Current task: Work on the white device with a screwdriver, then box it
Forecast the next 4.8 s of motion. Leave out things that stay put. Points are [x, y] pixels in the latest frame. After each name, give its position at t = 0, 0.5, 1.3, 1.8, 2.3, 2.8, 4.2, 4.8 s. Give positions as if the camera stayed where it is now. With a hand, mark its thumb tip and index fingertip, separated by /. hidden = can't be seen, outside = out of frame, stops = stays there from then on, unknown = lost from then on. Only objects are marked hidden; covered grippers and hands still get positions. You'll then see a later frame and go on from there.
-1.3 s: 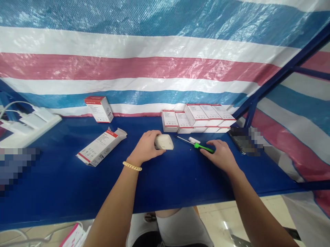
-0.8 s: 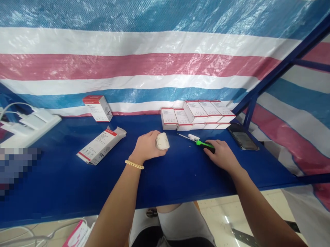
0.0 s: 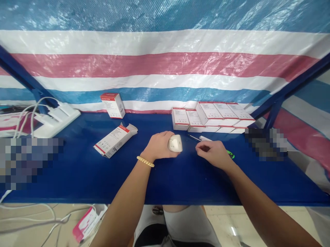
left hand: [178, 152]/[174, 139] [177, 151]/[173, 138] [177, 152]/[176, 140] [177, 153]/[176, 140] [177, 155]/[177, 143] [177, 156]/[177, 143] [181, 155]/[180, 143] [184, 153]/[182, 141]
right hand: [197, 148]/[197, 151] [183, 144]/[182, 145] [182, 142]/[184, 145] [183, 145]/[184, 146] [183, 149]/[185, 149] [183, 152]/[186, 151] [185, 148]/[188, 145] [186, 145]/[186, 141]

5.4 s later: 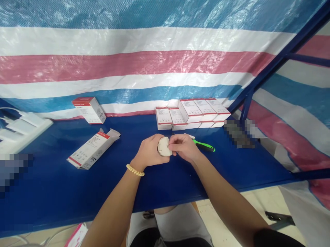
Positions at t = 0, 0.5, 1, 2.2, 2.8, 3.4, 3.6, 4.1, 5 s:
white plastic device: [164, 147] [163, 145] [162, 145] [162, 146] [161, 144] [154, 137] [153, 135] [143, 132] [148, 138]
green and black screwdriver: [200, 144] [200, 144] [200, 144] [200, 144] [200, 144] [200, 144] [200, 144] [201, 146] [184, 110]
left hand: [167, 154]/[166, 142] [167, 151]/[164, 139] [165, 151]/[162, 140] [166, 152]/[162, 141] [165, 151]/[161, 139] [161, 144]/[153, 135] [160, 142]/[152, 134] [151, 138]/[143, 130] [154, 145]/[149, 133]
right hand: [167, 148]/[170, 145] [168, 145]/[168, 144] [167, 142]/[168, 144] [166, 143]/[168, 144] [166, 141]/[166, 144] [157, 132]/[155, 133] [157, 128]/[154, 128] [202, 151]/[207, 147] [191, 105]/[191, 101]

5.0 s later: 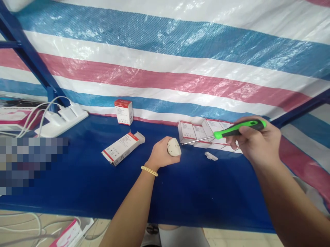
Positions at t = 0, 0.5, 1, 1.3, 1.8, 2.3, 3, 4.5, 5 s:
green and black screwdriver: [229, 131] [227, 133] [226, 138] [222, 143] [217, 153] [218, 143] [219, 134] [219, 144] [217, 147]
left hand: [178, 156]/[175, 143] [179, 156]/[175, 144] [178, 154]/[174, 144] [179, 152]/[173, 144] [179, 152]/[172, 144] [176, 152]/[173, 142] [174, 153]/[171, 141] [172, 154]/[170, 144] [171, 153]/[169, 142]
right hand: [234, 128]/[236, 125] [231, 129]/[234, 126] [229, 138]/[234, 130] [225, 148]/[230, 135] [221, 159]/[221, 145] unknown

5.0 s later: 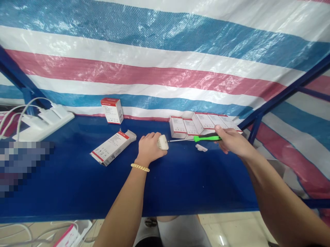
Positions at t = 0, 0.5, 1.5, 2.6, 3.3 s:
white plastic device: [163, 143] [163, 144] [163, 144] [169, 150] [179, 155]
green and black screwdriver: [204, 138] [204, 139] [202, 140] [212, 165] [205, 162]
left hand: [163, 149]/[160, 138] [162, 149]/[161, 139] [161, 150]/[160, 140] [169, 158]/[171, 142] [166, 155]/[168, 135]
right hand: [212, 126]/[218, 142] [212, 127]/[218, 143] [208, 133]/[216, 145] [218, 169]/[215, 163] [178, 157]/[173, 149]

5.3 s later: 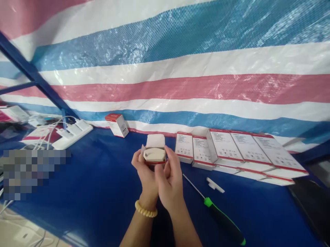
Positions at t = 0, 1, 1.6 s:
open white and red carton: [155, 155] [159, 158] [164, 158]
left hand: [160, 160]/[139, 149] [152, 157]/[149, 147] [156, 156]/[153, 147]
right hand: [158, 163]/[163, 145] [328, 235]/outside [304, 210]/outside

